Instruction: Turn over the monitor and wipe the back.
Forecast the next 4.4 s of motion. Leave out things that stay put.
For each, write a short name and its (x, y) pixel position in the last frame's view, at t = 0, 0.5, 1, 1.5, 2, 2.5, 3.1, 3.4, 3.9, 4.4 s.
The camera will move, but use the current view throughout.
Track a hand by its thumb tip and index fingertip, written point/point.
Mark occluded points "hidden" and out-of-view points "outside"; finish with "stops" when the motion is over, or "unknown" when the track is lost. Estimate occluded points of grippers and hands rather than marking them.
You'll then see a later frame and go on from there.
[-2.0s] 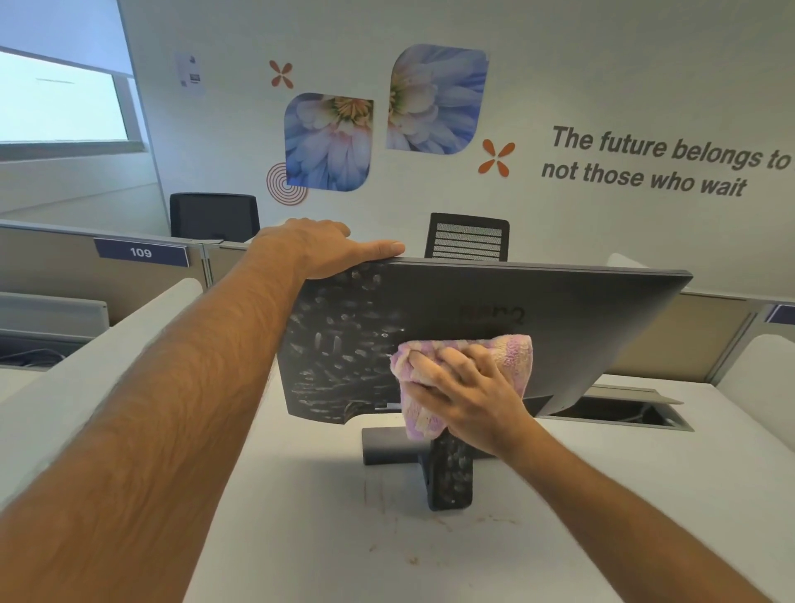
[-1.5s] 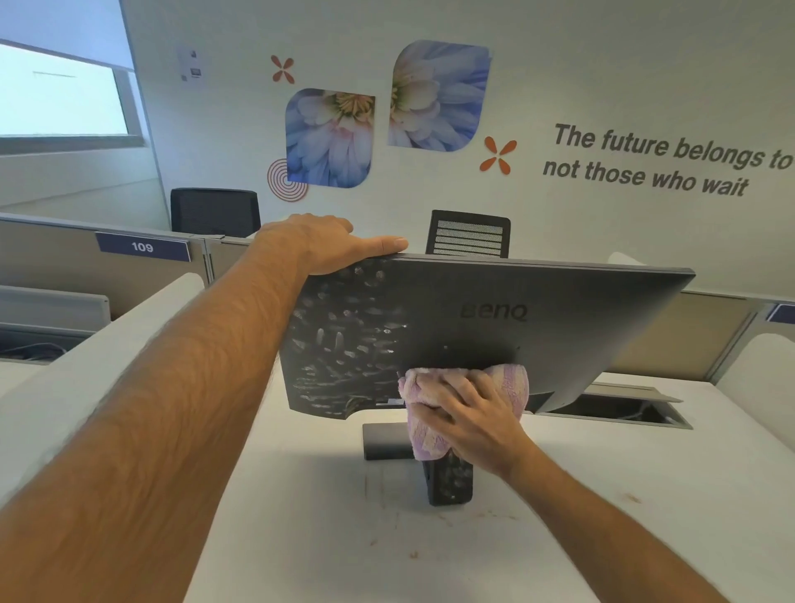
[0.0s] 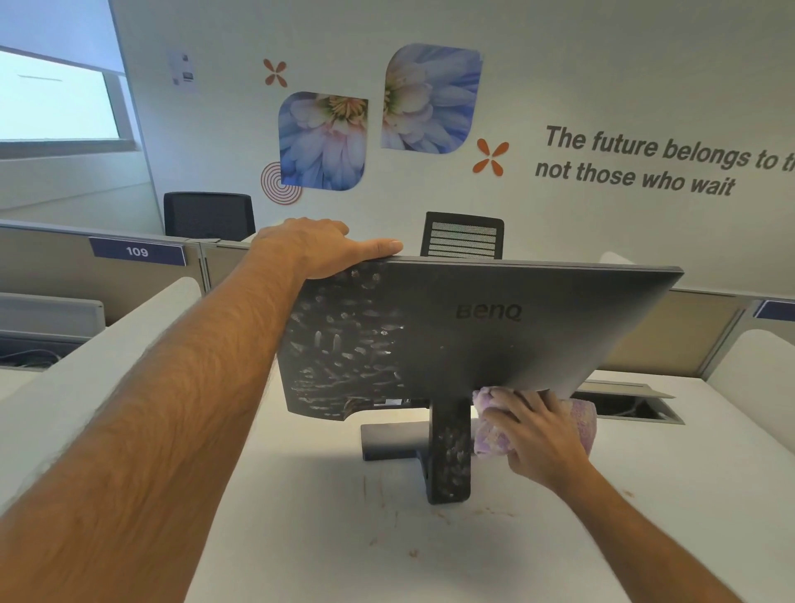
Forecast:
pink and yellow striped cloth: (532, 423) (485, 347) (436, 375) (425, 327) (426, 305) (408, 312) (433, 403) (437, 370) (424, 396) (408, 391)
left hand: (401, 245)/(346, 237) (384, 242)/(348, 224) (362, 239)/(327, 263) (362, 240)/(321, 258) (358, 240)/(319, 257) (359, 240)/(319, 259) (361, 239)/(324, 262) stops
right hand: (506, 461)/(491, 414) (449, 372)/(467, 321) (407, 392)/(388, 348) (394, 338)/(393, 288) (389, 319)/(397, 259) (384, 323)/(381, 269) (414, 431)/(382, 397) (406, 391)/(393, 351) (397, 418)/(377, 380) (378, 409)/(358, 379)

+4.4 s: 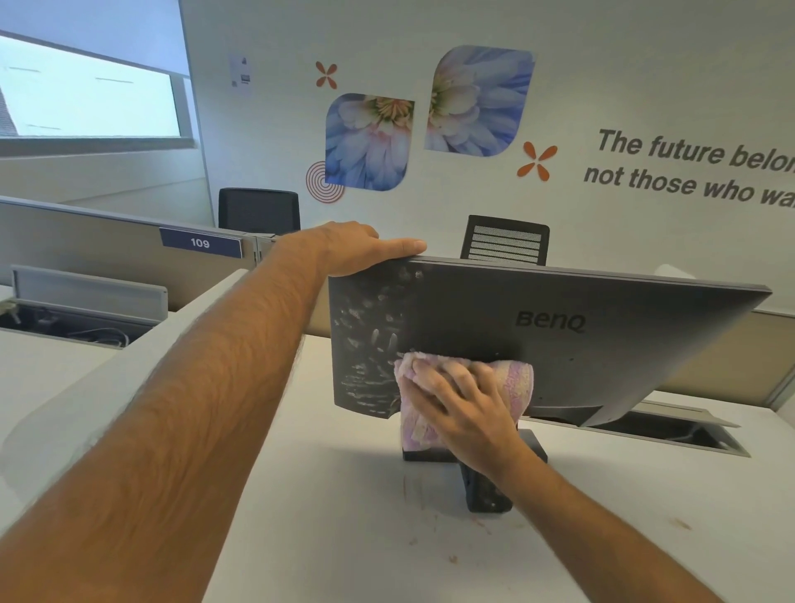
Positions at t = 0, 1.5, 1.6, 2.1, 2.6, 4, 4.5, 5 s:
pink and yellow striped cloth: (460, 395) (452, 317) (423, 336) (423, 337) (423, 355) (426, 393) (418, 417) (415, 435)
left hand: (427, 244)/(385, 263) (355, 209)/(377, 218) (354, 215)/(379, 230) (350, 217)/(374, 232) (349, 218)/(376, 236) (349, 224)/(372, 238) stops
right hand: (429, 410)/(410, 379) (412, 324)/(441, 264) (392, 359)/(395, 297) (387, 357)/(382, 300) (392, 359)/(379, 320) (396, 403)/(383, 372) (392, 417)/(376, 392) (390, 451)/(372, 420)

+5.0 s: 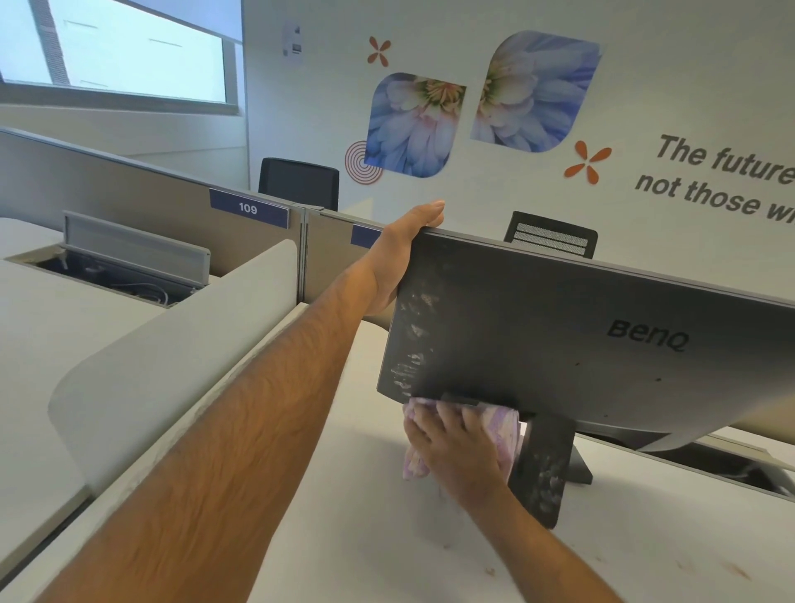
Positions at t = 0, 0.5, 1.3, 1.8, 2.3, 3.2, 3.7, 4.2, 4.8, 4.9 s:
pink and yellow striped cloth: (462, 435) (464, 441) (440, 426) (444, 426) (451, 402) (471, 356) (492, 340) (469, 334) (461, 331) (466, 306)
left hand: (435, 201)/(451, 224) (435, 201)/(451, 224) (432, 202)/(451, 225) (434, 203)/(451, 225) (433, 201)/(453, 223) (442, 202)/(459, 232) (444, 201)/(461, 243) (446, 205)/(467, 245) (451, 205)/(465, 255) (455, 205)/(465, 261)
right hand: (432, 448)/(418, 414) (423, 461)/(423, 418) (390, 454)/(400, 409) (392, 456)/(402, 407) (416, 418)/(407, 380) (426, 364)/(415, 318) (447, 355)/(433, 305) (420, 338)/(414, 289) (417, 336)/(420, 286) (418, 312)/(425, 261)

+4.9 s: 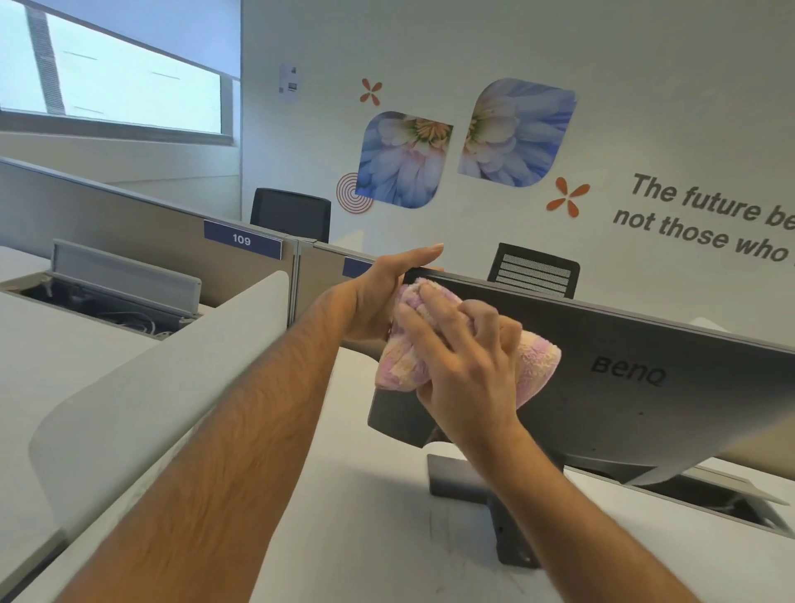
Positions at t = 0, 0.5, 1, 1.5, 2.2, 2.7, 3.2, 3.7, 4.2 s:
black BenQ monitor: (581, 382) (583, 382) (592, 386) (604, 388) (597, 389) stops
pink and yellow striped cloth: (457, 346) (434, 408) (453, 473) (426, 476) (411, 493) (420, 495) (429, 477) (471, 457) (641, 487)
left hand: (446, 249)/(455, 300) (430, 244)/(450, 290) (430, 245)/(448, 288) (491, 261)/(481, 254) (503, 274)/(491, 281) (499, 275)/(486, 282) (499, 275)/(485, 281) (537, 275)/(504, 274) (530, 274)/(514, 264)
right hand: (411, 351)/(417, 302) (400, 421)/(387, 388) (418, 497)/(409, 453) (427, 451)/(438, 448) (415, 477)/(418, 451) (431, 468)/(443, 447) (403, 484)/(423, 444) (434, 456)/(464, 414) (627, 467)/(660, 452)

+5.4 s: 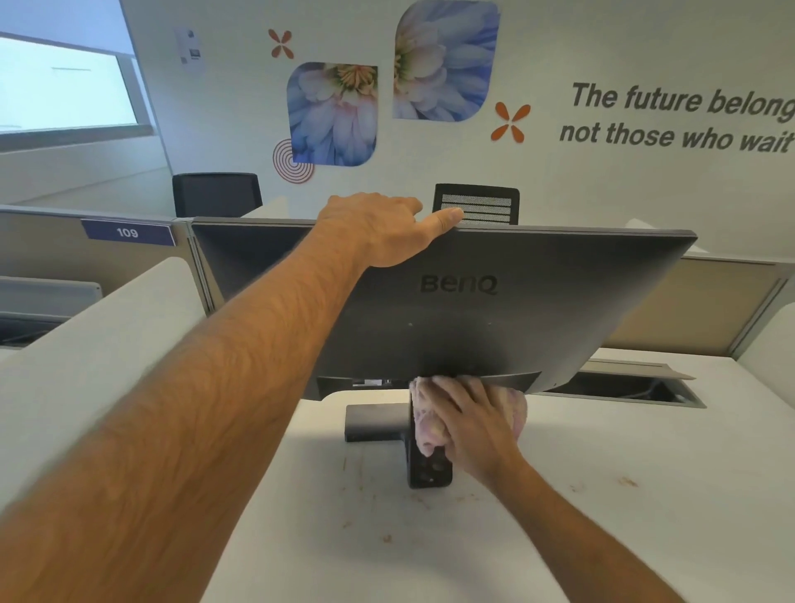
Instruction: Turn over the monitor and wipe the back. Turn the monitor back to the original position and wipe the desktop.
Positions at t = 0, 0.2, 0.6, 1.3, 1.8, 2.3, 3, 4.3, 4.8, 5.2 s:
black BenQ monitor: (442, 308) (441, 309) (441, 310) (441, 308) (441, 308) (440, 309) (437, 309) (441, 321) (393, 351) (405, 377)
pink and yellow striped cloth: (465, 413) (454, 460) (460, 474) (466, 477) (468, 517) (469, 521) outside outside stops
left hand: (456, 211)/(416, 202) (456, 210)/(415, 206) (456, 212)/(417, 209) (456, 212)/(416, 212) (454, 213)/(413, 215) (455, 213)/(413, 214) (456, 214)/(405, 220) (369, 234)/(326, 234) (434, 263)/(386, 244) (410, 215)/(440, 224)
right hand: (439, 449)/(424, 397) (441, 511)/(409, 458) (441, 531)/(412, 475) (438, 527)/(421, 469) (434, 534)/(417, 490) (438, 508)/(420, 466) outside/(466, 555) (488, 269)/(523, 220) (486, 257)/(493, 228) (439, 255)/(446, 251)

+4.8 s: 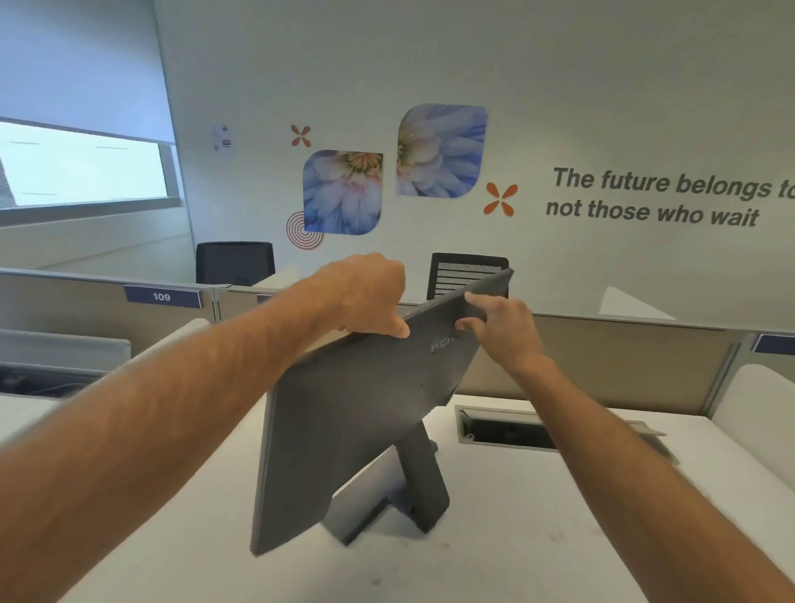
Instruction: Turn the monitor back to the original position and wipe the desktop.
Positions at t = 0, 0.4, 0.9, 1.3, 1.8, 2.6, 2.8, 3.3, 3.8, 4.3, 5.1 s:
black BenQ monitor: (383, 398) (390, 417) (395, 422) (435, 421) (454, 406) (438, 386) (436, 385) (433, 386) stops
left hand: (410, 328)/(375, 316) (395, 294)/(417, 300) (418, 326)/(459, 315) (430, 346)/(446, 304) (430, 344)/(441, 292) (352, 338)/(356, 288) (353, 338)/(358, 289) (360, 344)/(361, 281) (421, 597)/(413, 547) outside outside/(449, 567)
right hand: (457, 323)/(463, 301) (412, 324)/(422, 319) (382, 360)/(420, 324) (465, 372)/(444, 343) (531, 344)/(513, 325) (552, 309)/(530, 286) (552, 307)/(530, 285) (531, 365)/(521, 322) outside outside outside/(678, 597)

